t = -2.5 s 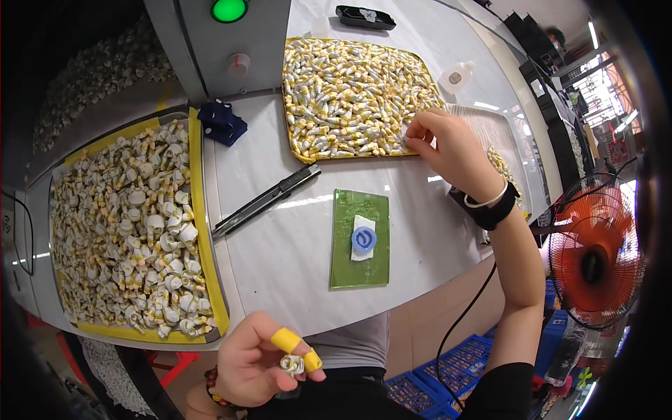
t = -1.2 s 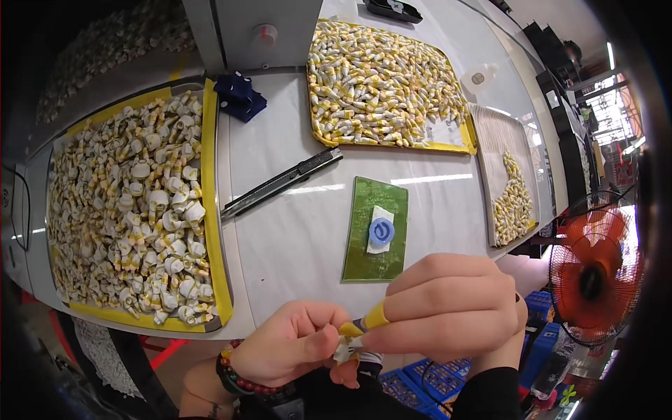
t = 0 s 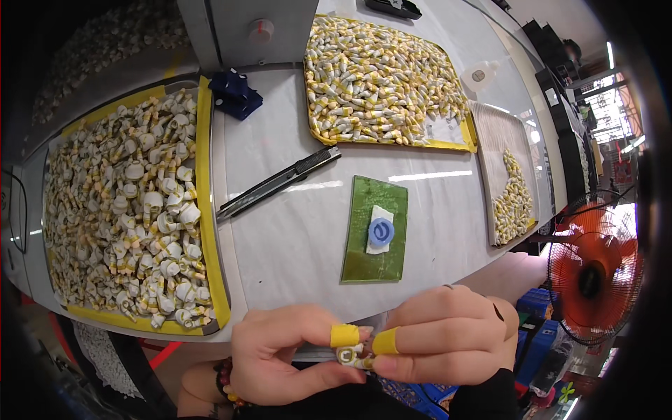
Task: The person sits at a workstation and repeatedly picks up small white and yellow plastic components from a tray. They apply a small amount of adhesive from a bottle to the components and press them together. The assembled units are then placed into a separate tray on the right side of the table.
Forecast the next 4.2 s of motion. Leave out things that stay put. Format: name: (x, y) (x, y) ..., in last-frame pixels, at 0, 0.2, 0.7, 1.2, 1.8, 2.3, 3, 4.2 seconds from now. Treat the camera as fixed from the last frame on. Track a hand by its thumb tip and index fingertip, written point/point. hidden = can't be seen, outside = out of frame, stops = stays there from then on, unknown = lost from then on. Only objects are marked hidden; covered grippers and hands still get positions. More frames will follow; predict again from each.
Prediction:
white and yellow figurine body: (348, 355) (344, 361) (323, 366) (311, 362) (303, 366) (288, 363) (328, 358) (326, 347)
small white and yellow figurine limb: (364, 363) (364, 370) (336, 381) (325, 376) (319, 385) (303, 380) (351, 368) (329, 370)
small white and yellow figurine limb: hidden hidden hidden hidden (412, 246) (402, 275) (381, 324) (343, 359)
left hand: (360, 373)/(356, 336) (352, 380)/(349, 339) (327, 392)/(331, 342) (309, 384)/(312, 337) (300, 393)/(303, 338) (289, 395)/(289, 343) (340, 373)/(328, 341) (345, 361)/(327, 329)
right hand: (388, 354)/(378, 358) (429, 358)/(420, 352) (514, 194)/(511, 189) (522, 176)/(523, 173) (426, 247)/(420, 235) (404, 245)/(396, 234) (394, 312)/(393, 306) (361, 363)/(363, 356)

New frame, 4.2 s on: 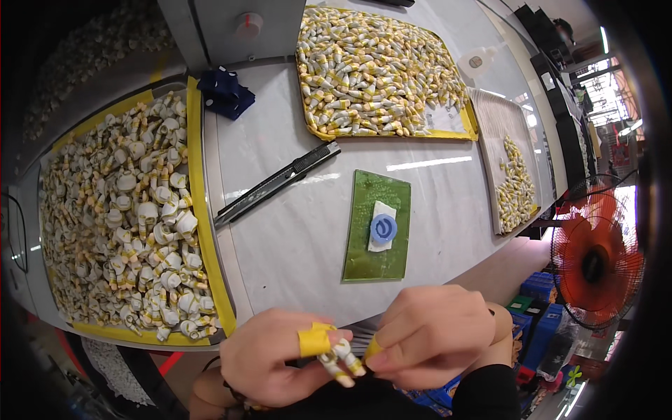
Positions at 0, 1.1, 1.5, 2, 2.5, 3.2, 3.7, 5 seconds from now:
translucent glue bottle: (476, 62) (476, 62) (476, 62) (476, 62) (476, 62) (473, 61) (453, 259) (486, 137)
white and yellow figurine body: (335, 352) (351, 364) (355, 368) (357, 376) hidden hidden hidden hidden
small white and yellow figurine limb: (339, 375) (354, 362) (356, 367) hidden hidden hidden hidden hidden
small white and yellow figurine limb: (353, 363) (363, 381) (363, 384) (369, 385) hidden hidden hidden hidden
white and yellow figurine body: hidden hidden hidden hidden hidden hidden (303, 415) (303, 383)
left hand: (355, 364)/(335, 333) (355, 379)/(352, 352) (356, 380)/(356, 355) (345, 383)/(343, 364) (87, 84)/(80, 66) outside outside/(324, 412) (295, 411)/(318, 364)
right hand: (371, 366)/(373, 360) (370, 377)/(366, 364) (375, 378)/(377, 367) (378, 381)/(381, 370) (453, 319)/(460, 297) (469, 56)/(472, 48) (438, 274)/(456, 251) (490, 140)/(483, 127)

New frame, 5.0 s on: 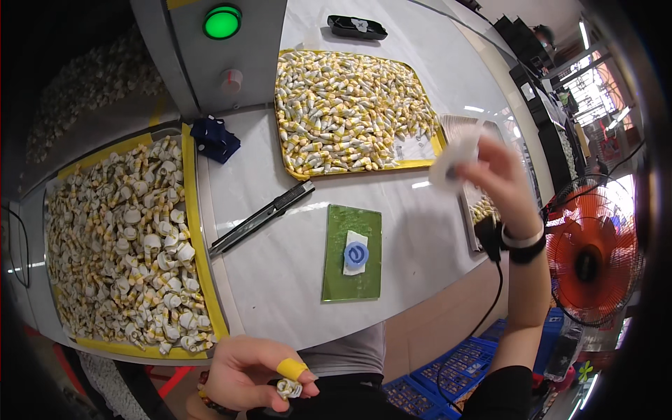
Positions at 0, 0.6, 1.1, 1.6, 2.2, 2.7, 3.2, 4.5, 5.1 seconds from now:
translucent glue bottle: (454, 165) (443, 87) stops
white and yellow figurine body: (289, 390) (290, 396) (295, 400) (299, 391) (320, 366) (337, 374) (332, 366) (288, 372) (293, 378)
small white and yellow figurine limb: hidden hidden hidden (368, 256) (352, 360) (338, 370) (345, 367) (296, 377) (301, 388)
left hand: (282, 415)/(302, 374) outside/(299, 381) outside/(300, 385) (291, 415)/(306, 376) (302, 375)/(327, 353) (320, 369)/(338, 372) (318, 372)/(337, 353) (266, 385)/(296, 355) (281, 399)/(295, 359)
right hand: (460, 165)/(454, 154) (453, 113)/(455, 99) (444, 124)/(443, 118) (384, 258)/(382, 251) (385, 347)/(370, 346) (374, 362)/(353, 369) (431, 332)/(419, 325) (386, 260)/(375, 249) (383, 256)/(378, 252)

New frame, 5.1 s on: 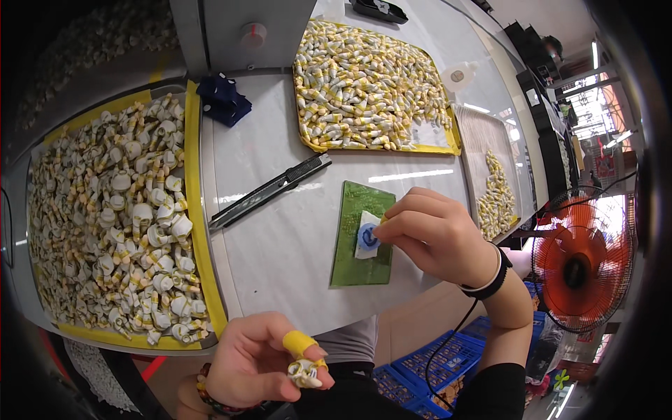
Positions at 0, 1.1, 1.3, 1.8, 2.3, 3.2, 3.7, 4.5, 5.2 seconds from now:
white and yellow figurine body: (301, 372) (347, 374) (348, 376) (331, 368) (342, 371) (349, 365) (353, 370) hidden hidden
small white and yellow figurine limb: (311, 382) (364, 381) (365, 386) (321, 376) (341, 376) (352, 364) (360, 363) hidden hidden
small white and yellow figurine limb: (374, 233) (356, 367) (358, 369) (338, 384) (356, 389) (361, 377) (370, 379) hidden hidden
left hand: (290, 396)/(302, 350) (344, 378)/(344, 367) (353, 381)/(346, 365) (338, 381)/(341, 347) (347, 389)/(349, 370) (344, 385)/(349, 352) (350, 391)/(350, 363) (98, 67)/(101, 46) outside
right hand: (390, 239)/(386, 234) (359, 359)/(377, 357) (364, 362)/(374, 362) (369, 367)/(364, 361) (357, 390)/(349, 374) (376, 372)/(368, 355) (377, 375)/(369, 362) (420, 339)/(429, 319) (410, 131)/(412, 124)

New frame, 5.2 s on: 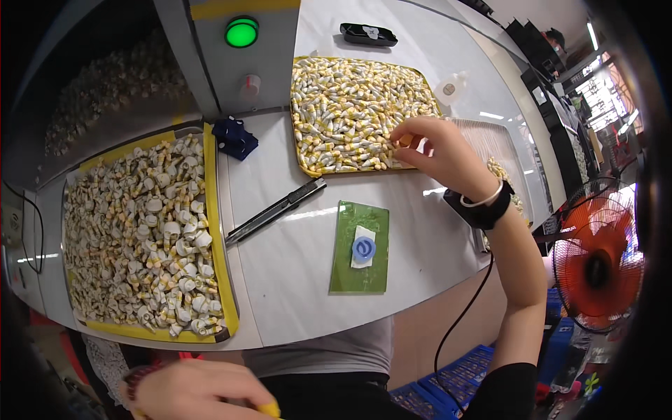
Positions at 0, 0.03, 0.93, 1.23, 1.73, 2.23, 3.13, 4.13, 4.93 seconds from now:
white and yellow figurine body: hidden hidden (309, 359) (310, 352) (324, 350) (332, 360) (340, 354) (300, 353) (299, 361)
small white and yellow figurine limb: hidden hidden (374, 251) (369, 271) (357, 317) (355, 334) (351, 362) (310, 366) (314, 375)
left hand: outside outside (324, 383)/(325, 340) (327, 371)/(311, 334) (310, 350)/(343, 339) (313, 352)/(341, 361) (342, 371)/(342, 336) (298, 374)/(312, 334) (303, 386)/(309, 345)
right hand: (403, 150)/(404, 143) (397, 150)/(398, 144) (398, 257)/(385, 249) (397, 260)/(382, 250) (374, 310)/(361, 304) (345, 339)/(338, 336) (376, 351)/(362, 358) (491, 190)/(496, 184) (391, 252)/(382, 245)

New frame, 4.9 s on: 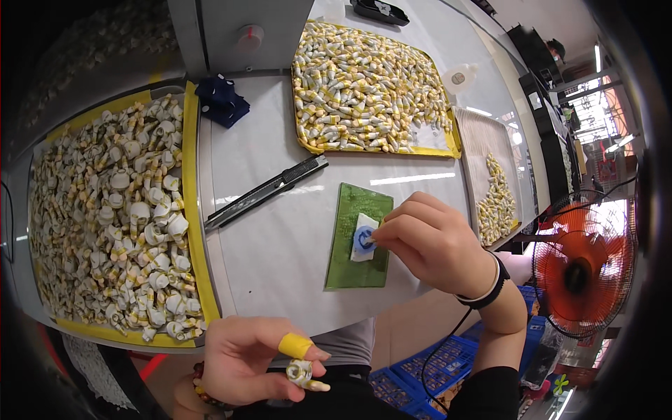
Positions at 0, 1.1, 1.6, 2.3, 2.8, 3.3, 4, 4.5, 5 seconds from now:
white and yellow figurine body: (299, 372) (340, 373) (340, 371) (338, 368) (340, 363) (341, 362) (351, 370) stops
small white and yellow figurine limb: (317, 386) (359, 383) (358, 382) (336, 369) (339, 360) (332, 360) (341, 382) (348, 380) hidden
small white and yellow figurine limb: (370, 239) (352, 365) (354, 364) (349, 386) (352, 379) (350, 373) (359, 389) (367, 388) (360, 371)
left hand: (305, 398)/(310, 353) (345, 387)/(343, 360) (350, 374)/(344, 349) (342, 384)/(344, 363) (342, 380)/(350, 355) (337, 385)/(343, 343) (350, 386)/(360, 354) (355, 385)/(354, 362) (356, 397)/(351, 360)
right hand: (393, 244)/(386, 236) (369, 363)/(366, 357) (372, 362)/(370, 359) (355, 383)/(347, 370) (360, 384)/(353, 362) (362, 381)/(357, 355) (367, 379)/(367, 368) (363, 381)/(369, 367) (385, 382)/(372, 380)

